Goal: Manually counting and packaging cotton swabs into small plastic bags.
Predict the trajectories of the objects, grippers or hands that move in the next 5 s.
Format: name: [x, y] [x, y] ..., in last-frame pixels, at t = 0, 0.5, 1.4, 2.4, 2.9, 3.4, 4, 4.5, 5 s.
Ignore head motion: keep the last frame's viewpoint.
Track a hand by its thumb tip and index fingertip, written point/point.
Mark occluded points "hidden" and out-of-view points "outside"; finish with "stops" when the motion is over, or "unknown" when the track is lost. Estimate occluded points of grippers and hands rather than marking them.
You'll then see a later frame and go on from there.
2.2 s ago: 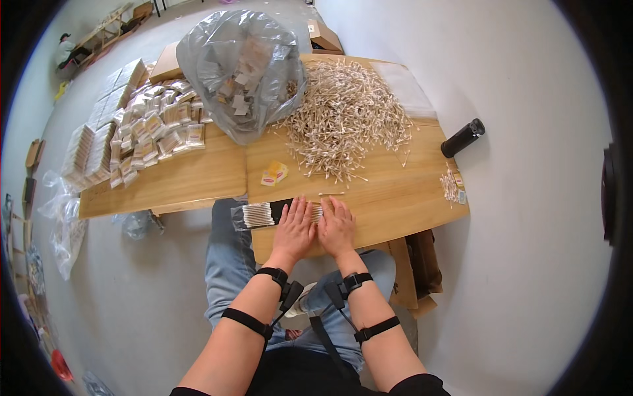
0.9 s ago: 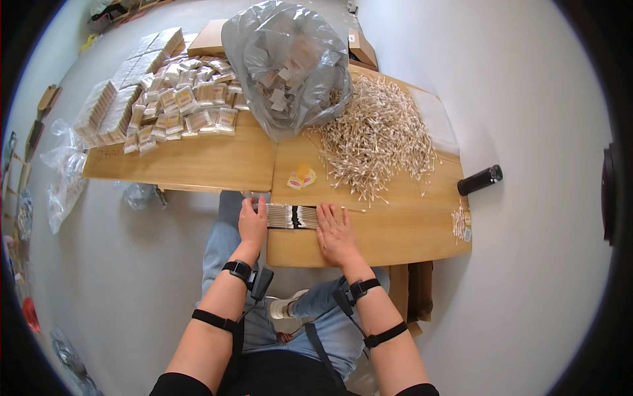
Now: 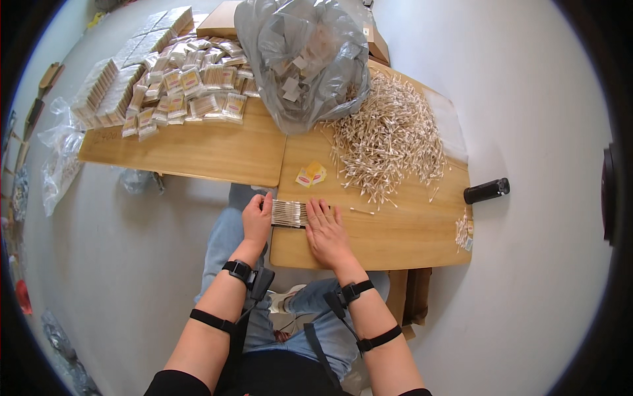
row of cotton swabs: [302, 214] [293, 213] stops
yellow paper label: hidden hidden hidden [302, 177] [305, 178] [318, 189] [306, 213] [304, 212] [294, 212]
left hand: [270, 193]/[268, 205] [268, 193]/[266, 207] [269, 193]/[268, 207] [265, 194]/[268, 202] [279, 201]/[268, 197] [275, 207]/[268, 187] [294, 227]/[289, 200] stops

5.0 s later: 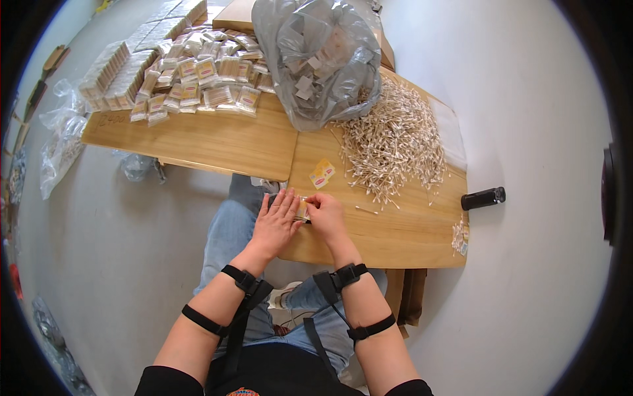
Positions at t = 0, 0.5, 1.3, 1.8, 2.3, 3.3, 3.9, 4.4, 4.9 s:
small clear plastic bag: hidden [273, 201] [275, 201] [285, 207] stops
bunch of cotton swabs: hidden hidden hidden hidden [363, 211] [347, 215] [347, 211] [335, 211] [345, 216]
left hand: [300, 222]/[297, 196] [301, 224]/[296, 196] [303, 224]/[300, 196] [324, 238]/[331, 211] [339, 238]/[341, 211] [338, 237]/[342, 214] [334, 235]/[341, 214] [327, 226]/[333, 206] [333, 229]/[336, 211]
right hand: [307, 203]/[311, 200] [305, 201]/[307, 198] [311, 201]/[314, 197] [369, 213]/[383, 201] [358, 225]/[360, 218] [354, 228]/[359, 222] [356, 226]/[363, 222] [340, 216]/[344, 212] [355, 211]/[356, 209]

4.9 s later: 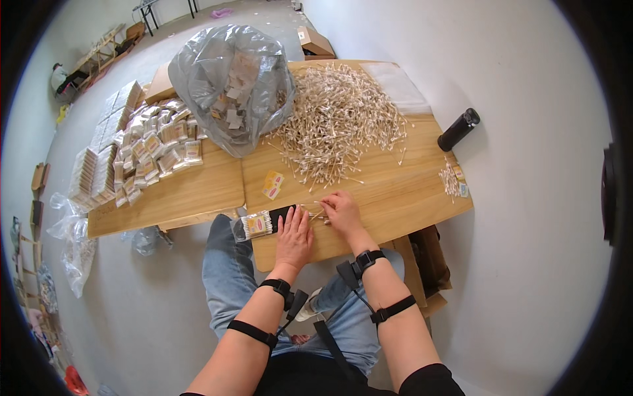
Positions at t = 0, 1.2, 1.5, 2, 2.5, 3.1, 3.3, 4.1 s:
left hand: [310, 229]/[305, 211] [310, 230]/[302, 209] [312, 231]/[304, 209] [315, 235]/[315, 222] [319, 236]/[318, 217] [317, 234]/[307, 211] [316, 232]/[309, 213] [320, 227]/[312, 207]
right hand: [323, 204]/[324, 202] [331, 202]/[327, 202] [341, 208]/[338, 206] [359, 220]/[361, 219] [336, 201]/[338, 200] [330, 211]/[331, 209] [328, 206]/[330, 204] [324, 219]/[324, 201]

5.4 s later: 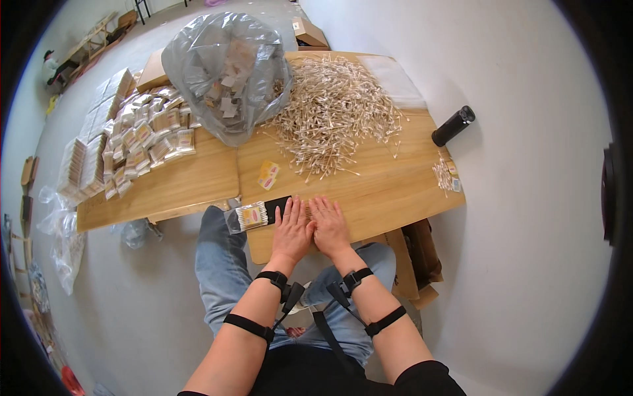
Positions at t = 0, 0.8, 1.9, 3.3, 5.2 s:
right hand: [313, 221]/[312, 200] [326, 180]/[327, 174] [320, 203]/[317, 191] [328, 218]/[324, 218] [324, 216]/[319, 206]

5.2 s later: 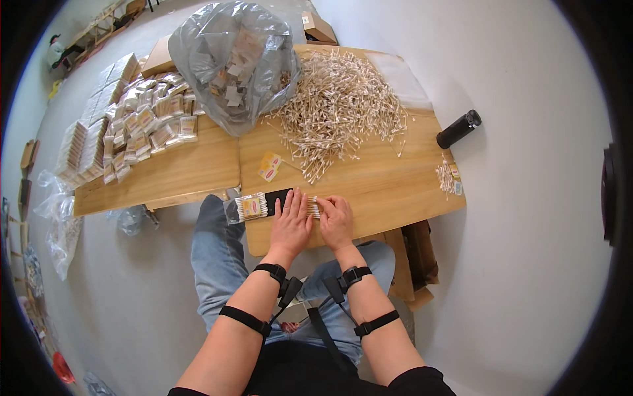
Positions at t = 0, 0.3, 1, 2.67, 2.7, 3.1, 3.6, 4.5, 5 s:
right hand: [324, 211]/[320, 200] [322, 209]/[319, 202] [320, 185]/[323, 183] [331, 187]/[330, 181] [330, 188]/[328, 183] [319, 194]/[312, 191] [316, 220]/[317, 198] stops

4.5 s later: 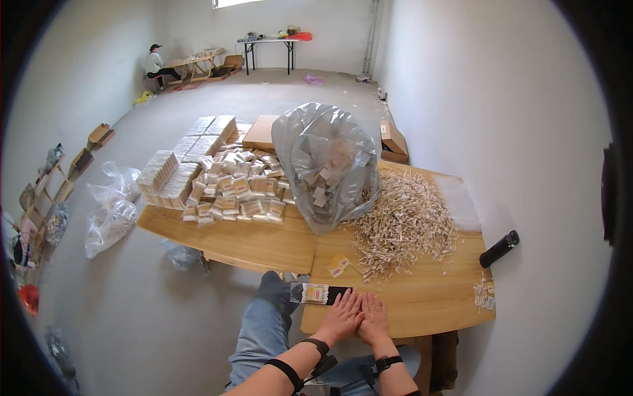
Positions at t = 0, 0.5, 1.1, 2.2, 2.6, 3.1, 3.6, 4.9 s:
left hand: [362, 314]/[360, 296] [363, 314]/[359, 297] [356, 312]/[356, 293] [357, 311]/[357, 292] [357, 311]/[358, 292] [357, 311]/[357, 291] [358, 311]/[357, 292] [317, 288]/[313, 275]
right hand: [358, 316]/[363, 296] [360, 316]/[367, 298] [373, 314]/[370, 311] [372, 313]/[369, 310] [372, 312]/[370, 308] [371, 311]/[369, 306] [370, 312]/[369, 304] [359, 311]/[367, 292]

